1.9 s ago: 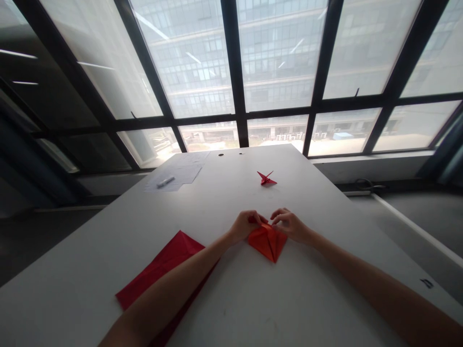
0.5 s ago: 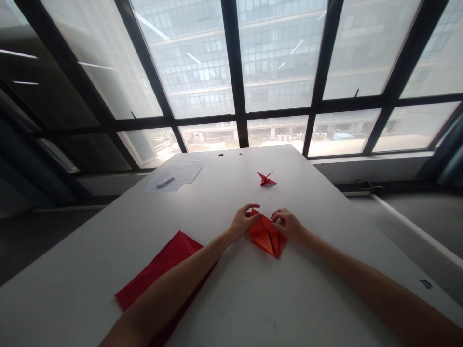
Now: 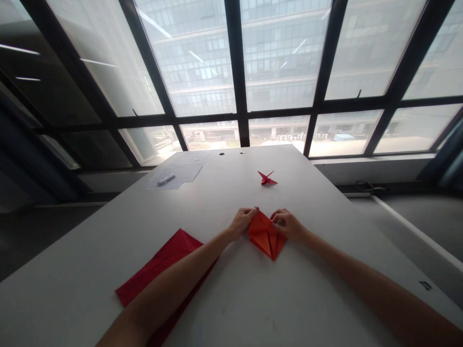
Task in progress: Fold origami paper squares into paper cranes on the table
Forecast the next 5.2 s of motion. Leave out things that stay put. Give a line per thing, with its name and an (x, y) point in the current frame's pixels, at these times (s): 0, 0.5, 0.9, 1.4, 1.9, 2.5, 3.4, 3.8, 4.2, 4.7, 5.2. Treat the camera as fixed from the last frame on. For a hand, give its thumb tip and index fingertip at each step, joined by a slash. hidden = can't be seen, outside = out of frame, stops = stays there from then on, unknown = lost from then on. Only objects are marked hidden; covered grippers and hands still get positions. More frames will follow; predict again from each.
orange folded origami paper: (267, 235) (268, 223) (270, 224) (270, 228) (271, 230) (269, 229) (272, 222) (272, 222) (273, 225) stops
left hand: (259, 207)/(260, 220) (257, 207)/(257, 200) (261, 216)/(261, 210) (263, 216)/(263, 217) (264, 218)/(267, 212) (262, 221)/(265, 216) (273, 231)/(281, 219) (273, 239)/(276, 218) (268, 224)/(273, 217) stops
right hand: (272, 225)/(273, 227) (278, 217)/(277, 220) (278, 216)/(279, 221) (275, 220)/(280, 225) (275, 222)/(278, 226) (274, 223)/(276, 227) (276, 221)/(268, 211) (278, 223)/(273, 211) (281, 223)/(274, 208) (279, 220)/(275, 219) (278, 225)/(269, 220)

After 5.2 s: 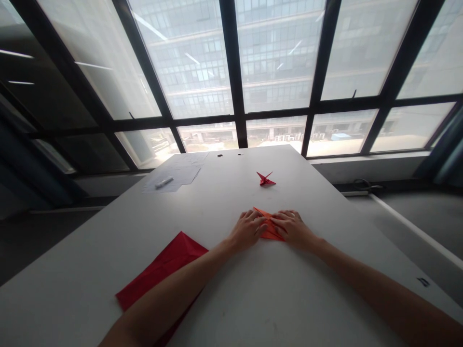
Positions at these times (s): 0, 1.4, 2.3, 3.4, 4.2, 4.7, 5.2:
orange folded origami paper: (270, 227) (275, 219) (273, 220) (271, 221) (272, 215) (275, 215) (272, 219)
left hand: (267, 226)/(272, 219) (268, 237)/(277, 222) (270, 239)/(274, 219) (269, 236)/(269, 215) (251, 212)/(250, 206) (260, 224)/(260, 212) (267, 231)/(272, 215)
right hand: (277, 226)/(269, 221) (284, 219)/(275, 220) (279, 228)/(271, 228) (280, 226)/(270, 220) (282, 222)/(275, 215) (284, 221)/(278, 213) (280, 223)/(269, 214)

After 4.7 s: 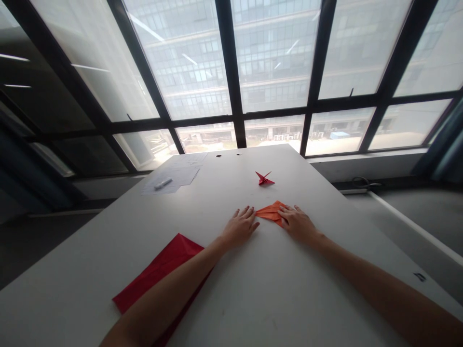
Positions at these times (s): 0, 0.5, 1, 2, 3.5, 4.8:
orange folded origami paper: (273, 214) (271, 218) (270, 218) (270, 218) (269, 210) (266, 223)
left hand: (258, 223)/(258, 211) (265, 230)/(270, 214) (266, 234)/(272, 221) (266, 230)/(271, 220) (259, 214)/(254, 198) (268, 240)/(271, 217)
right hand: (282, 219)/(276, 212) (279, 221)/(268, 213) (280, 220)/(274, 211) (277, 224)/(277, 211) (283, 210)/(282, 212) (272, 222)/(268, 211)

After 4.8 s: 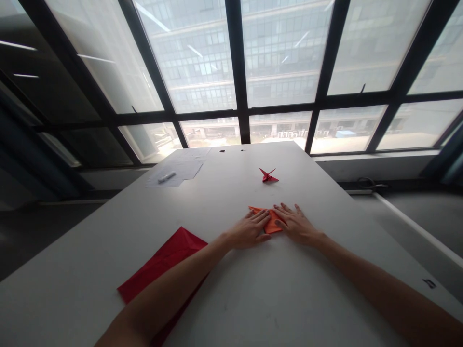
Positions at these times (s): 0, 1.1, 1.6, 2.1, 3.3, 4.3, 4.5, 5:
left hand: (271, 238)/(274, 215) (267, 229)/(270, 213) (265, 232)/(264, 221) (267, 229)/(267, 225) (268, 226)/(275, 218) (269, 229)/(277, 222) (269, 230)/(275, 222) (266, 222)/(269, 220)
right hand: (275, 220)/(271, 209) (282, 220)/(272, 216) (281, 219)/(274, 217) (283, 218)/(274, 214) (277, 219)/(279, 221) (280, 218)/(276, 213) (280, 219)/(274, 214) (279, 222)/(269, 218)

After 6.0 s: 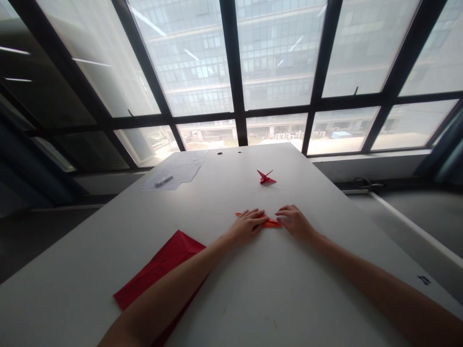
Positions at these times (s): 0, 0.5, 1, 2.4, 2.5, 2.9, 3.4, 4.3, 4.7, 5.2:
left hand: (263, 225)/(271, 218) (263, 223)/(268, 220) (263, 222)/(264, 207) (265, 226)/(264, 223) (264, 226)/(264, 223) (260, 225)/(261, 228) (255, 217)/(257, 215) (258, 216)/(258, 217) (258, 213)/(257, 221) (258, 214)/(257, 223)
right hand: (278, 218)/(274, 215) (277, 223)/(273, 224) (275, 223)/(267, 218) (278, 222)/(271, 222) (279, 223)/(271, 221) (278, 221)/(271, 218) (280, 216)/(275, 213) (274, 222)/(270, 223) (273, 225)/(270, 225) (273, 227)/(269, 231)

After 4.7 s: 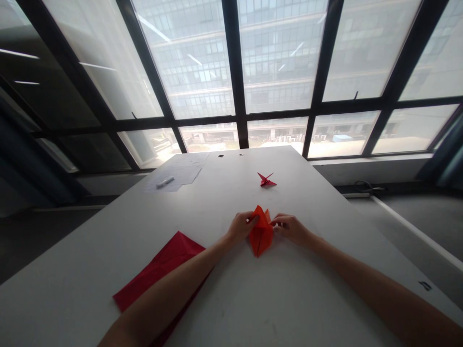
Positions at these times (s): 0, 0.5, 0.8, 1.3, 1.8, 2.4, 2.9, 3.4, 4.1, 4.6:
left hand: (258, 216)/(257, 224) (258, 216)/(257, 226) (259, 218)/(258, 226) (260, 219)/(259, 228) (259, 218)/(257, 226) (259, 221)/(257, 227) (260, 224)/(262, 228) (260, 222)/(259, 228) (260, 218)/(261, 226) (263, 219)/(269, 216)

